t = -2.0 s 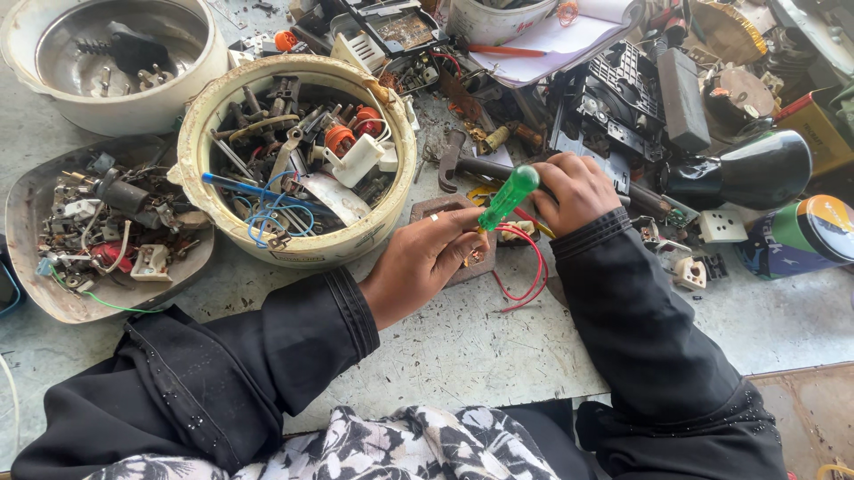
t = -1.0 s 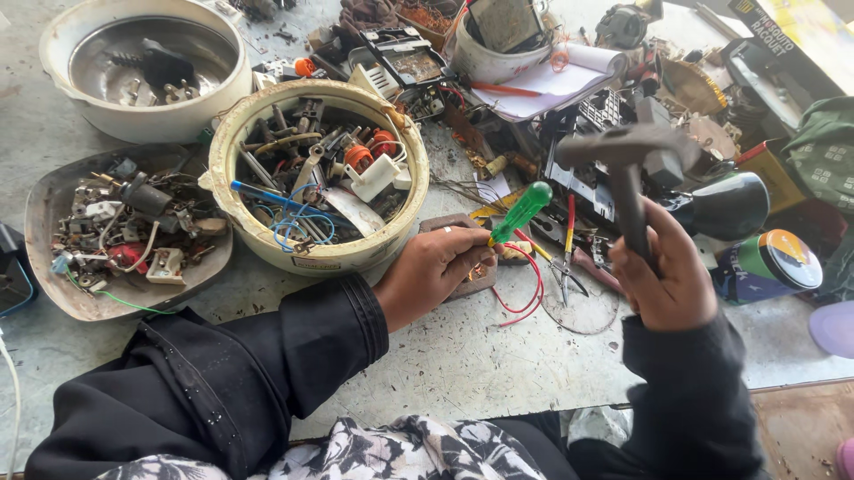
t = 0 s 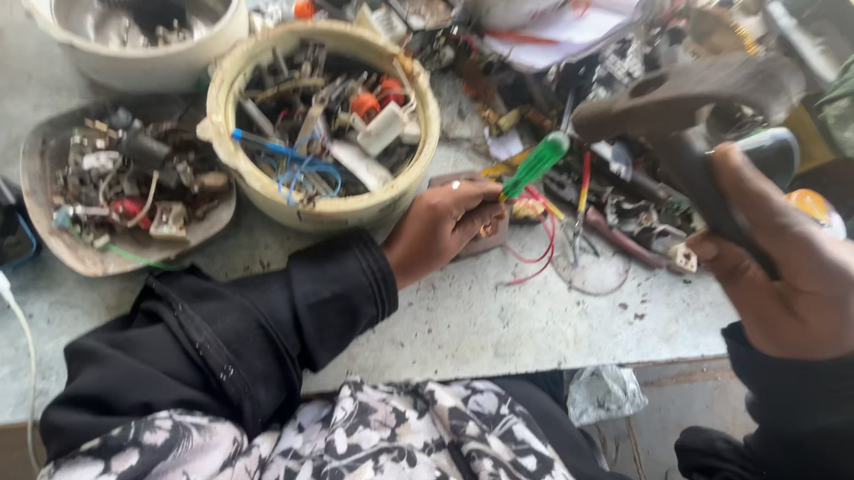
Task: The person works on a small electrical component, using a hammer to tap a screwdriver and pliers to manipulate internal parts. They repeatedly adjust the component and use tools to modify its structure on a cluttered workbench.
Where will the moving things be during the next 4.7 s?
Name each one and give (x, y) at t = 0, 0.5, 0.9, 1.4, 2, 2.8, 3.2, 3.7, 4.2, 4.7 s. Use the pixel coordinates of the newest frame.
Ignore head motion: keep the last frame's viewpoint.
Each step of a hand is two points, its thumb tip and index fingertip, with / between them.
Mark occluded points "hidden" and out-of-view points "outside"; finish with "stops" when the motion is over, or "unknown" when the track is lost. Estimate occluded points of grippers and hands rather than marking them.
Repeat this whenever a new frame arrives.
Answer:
claw hammer: (705, 173) (653, 183) (699, 163) (667, 189) (699, 208) (685, 189) (694, 194) (693, 194) outside (706, 143)
green-handled screwdriver: (518, 181) (508, 186) (512, 189) (506, 186) (500, 192) (506, 181) (502, 179) (503, 178) (510, 180) (512, 187)
right hand: (700, 239)/(720, 162) (674, 264)/(684, 178) (691, 256)/(709, 168) (677, 264)/(697, 176) (699, 281)/(732, 199) (692, 266)/(721, 180) (693, 266)/(724, 185) (692, 267)/(722, 190) (715, 217)/(754, 116) (714, 238)/(732, 148)

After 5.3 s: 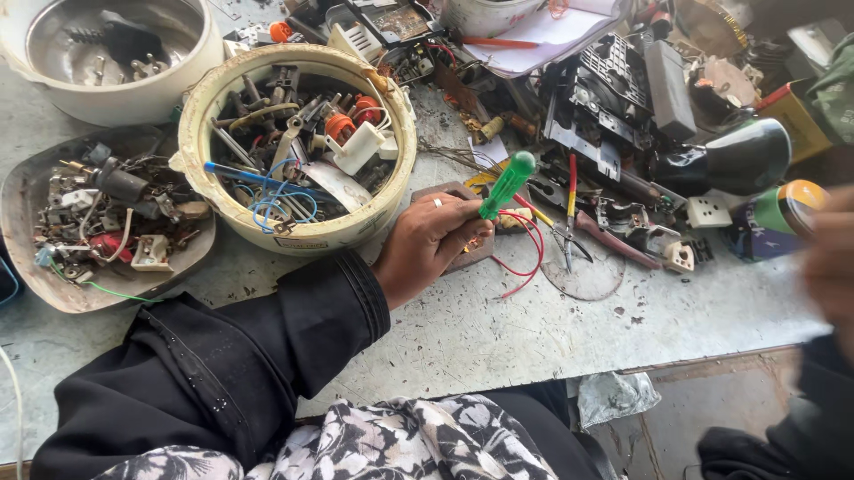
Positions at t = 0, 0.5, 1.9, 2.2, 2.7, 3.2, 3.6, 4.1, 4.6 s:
green-handled screwdriver: (495, 200) (494, 197) (510, 219) (543, 228) (571, 192) (522, 226) (550, 217) (535, 212) (534, 223)
small copper coil component: (472, 243) (474, 241) (467, 243) (470, 232) (463, 228) (466, 240) stops
thin red wire: (538, 256) (538, 254) (528, 283) (522, 278) (511, 271) (451, 299) (440, 295) (435, 296) (434, 299)
left hand: (483, 230)/(491, 210) (480, 226)/(486, 210) (484, 267)/(487, 226) (474, 252)/(485, 213) (456, 246)/(477, 205) (463, 259)/(479, 234) (454, 251)/(460, 245) (452, 259)/(460, 255) (450, 260)/(464, 256)
right hand: (721, 260)/(737, 181) (743, 260)/(759, 190) (506, 241)/(513, 179) (546, 241)/(564, 206) (580, 197)/(617, 167) (522, 235)/(549, 198) (548, 216)/(585, 190) (532, 216)/(569, 183) (531, 227)/(567, 195)

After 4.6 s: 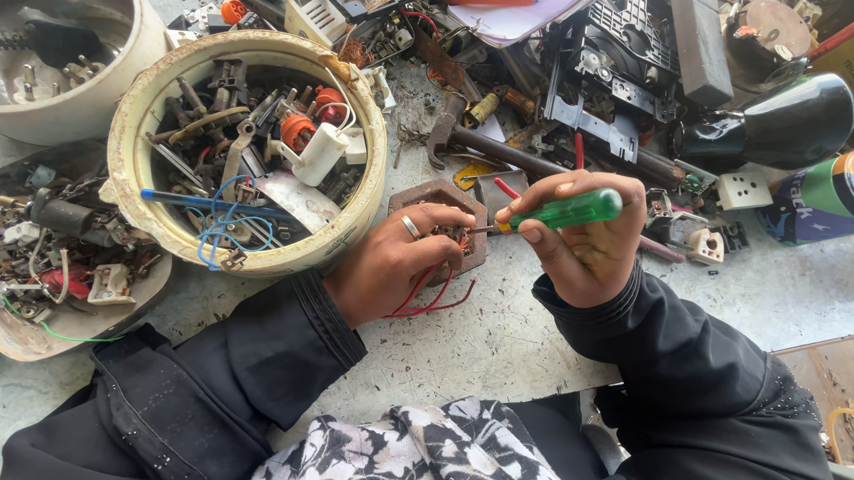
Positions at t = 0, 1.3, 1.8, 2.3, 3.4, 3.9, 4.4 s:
green-handled screwdriver: (534, 220) (555, 284) (519, 231) (520, 240) (543, 237) (535, 240) (540, 249)
thin red wire: (427, 303) (450, 306) (468, 320) (472, 320) (505, 303) (513, 306) (504, 303)
tiny green circuit board: hidden hidden (475, 231) (477, 234) (495, 220) (477, 229) (482, 227)
left hand: (444, 259)/(459, 254) (453, 241)/(458, 182) (462, 252)/(462, 210) (457, 255)/(464, 217) (455, 247)/(464, 192) (466, 246)/(474, 214) (468, 235)/(474, 213)
right hand: (530, 224)/(571, 187) (508, 257)/(506, 259) (474, 250)/(478, 204) (479, 250)/(482, 222) (503, 228)/(491, 202) (489, 234)/(490, 216) (500, 232)/(491, 215)

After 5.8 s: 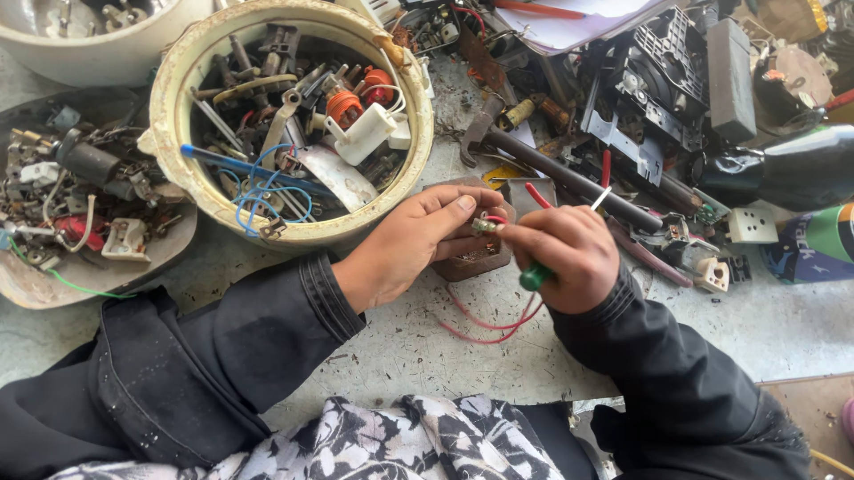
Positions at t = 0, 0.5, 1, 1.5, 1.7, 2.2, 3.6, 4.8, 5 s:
thin red wire: (496, 325) (486, 324) (485, 323) (478, 332) (508, 334) (508, 321) (503, 324) (489, 324) (488, 324)
left hand: (466, 199)/(497, 203) (479, 221)/(503, 211) (481, 228)/(492, 217) (483, 224)/(485, 225) (490, 236)/(490, 219) (491, 250)/(488, 222) (481, 229)/(499, 212) (483, 243)/(501, 219) (484, 244)/(497, 224)
right hand: (517, 246)/(509, 229) (515, 242)/(511, 226) (508, 251)/(512, 230) (507, 251)/(517, 229) (512, 245)/(520, 225) (502, 253)/(507, 232) (513, 245)/(519, 232) (502, 248)/(516, 225) (500, 255)/(510, 230)

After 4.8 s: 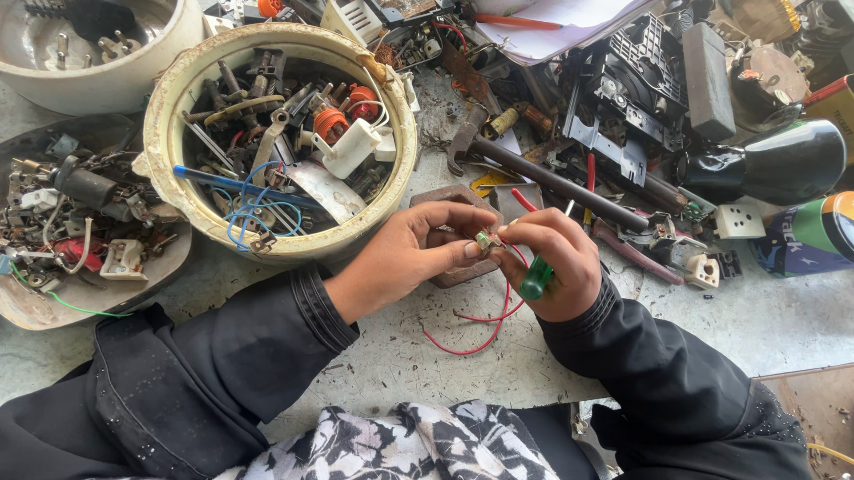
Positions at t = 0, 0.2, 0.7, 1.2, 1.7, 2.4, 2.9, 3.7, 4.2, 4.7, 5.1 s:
green-handled screwdriver: (543, 264) (540, 268) (544, 268) (546, 262) (556, 254) (554, 273) (602, 204) (521, 271) (506, 284) (569, 234) (573, 262)
thin red wire: (483, 329) (483, 329) (488, 330) (492, 331) (492, 329) (494, 329) (501, 324) (521, 353) (495, 392) (493, 350) (493, 350)
tiny green circuit board: (484, 240) (482, 241) (488, 238) (476, 231) (460, 219) (503, 254) hidden hidden hidden hidden hidden
left hand: (474, 250)/(491, 225) (475, 251)/(487, 231) (475, 245)/(483, 232) (464, 237)/(469, 212) (462, 226)/(483, 210) (464, 240)/(471, 196) (480, 275)/(508, 243) (461, 245)/(491, 226) (473, 317)/(487, 307) (460, 279)/(489, 219) (456, 257)/(465, 230)
right hand: (493, 254)/(504, 231) (492, 261)/(499, 236) (493, 254)/(499, 235) (503, 256)/(510, 235) (500, 251)/(511, 216) (505, 261)/(516, 248) (561, 193)/(562, 165) (479, 282)/(481, 266) (483, 308)/(477, 284) (528, 226)/(535, 206) (535, 285)/(551, 227)

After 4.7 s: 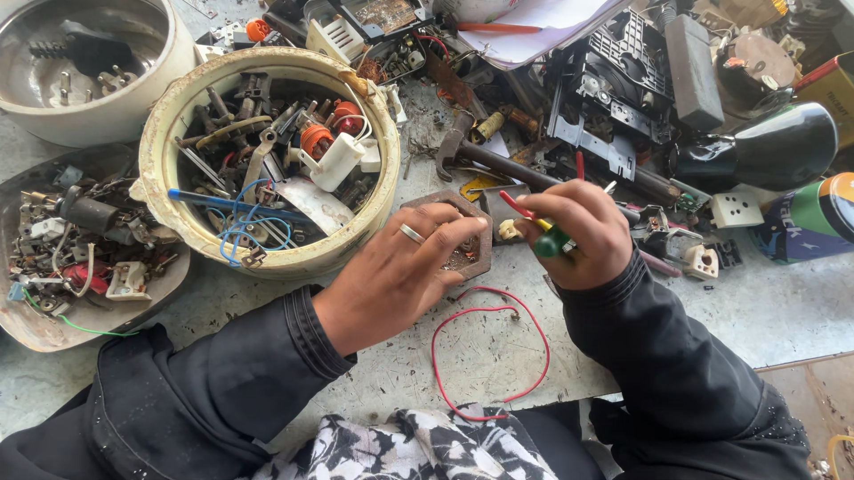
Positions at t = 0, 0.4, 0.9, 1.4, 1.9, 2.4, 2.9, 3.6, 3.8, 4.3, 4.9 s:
green-handled screwdriver: (562, 232) (565, 260) (575, 257) (557, 280) (556, 269) (556, 274) (567, 268) (552, 271) (582, 263) (524, 263) (546, 244)
small copper coil component: (459, 239) (459, 243) (464, 244) (461, 243) (462, 251) (460, 247) (457, 224) (452, 218) (455, 221) (475, 242) (492, 231)
left hand: (455, 283)/(478, 221) (452, 261)/(458, 234) (452, 265)/(467, 229) (452, 266)/(469, 227) (460, 274)/(476, 230) (453, 270)/(471, 231) (456, 241)/(465, 208) (430, 217)/(456, 207) (427, 218)/(455, 208) (448, 236)/(476, 230) (446, 243)/(479, 225)
right hand: (521, 227)/(526, 206) (528, 284)/(541, 226) (561, 282)/(554, 220) (578, 313)/(556, 243) (584, 315)/(565, 240) (579, 324)/(563, 244) (601, 326)/(590, 239) (571, 345)/(570, 253) (583, 310)/(581, 257) (487, 265)/(486, 226) (504, 247)/(508, 208)

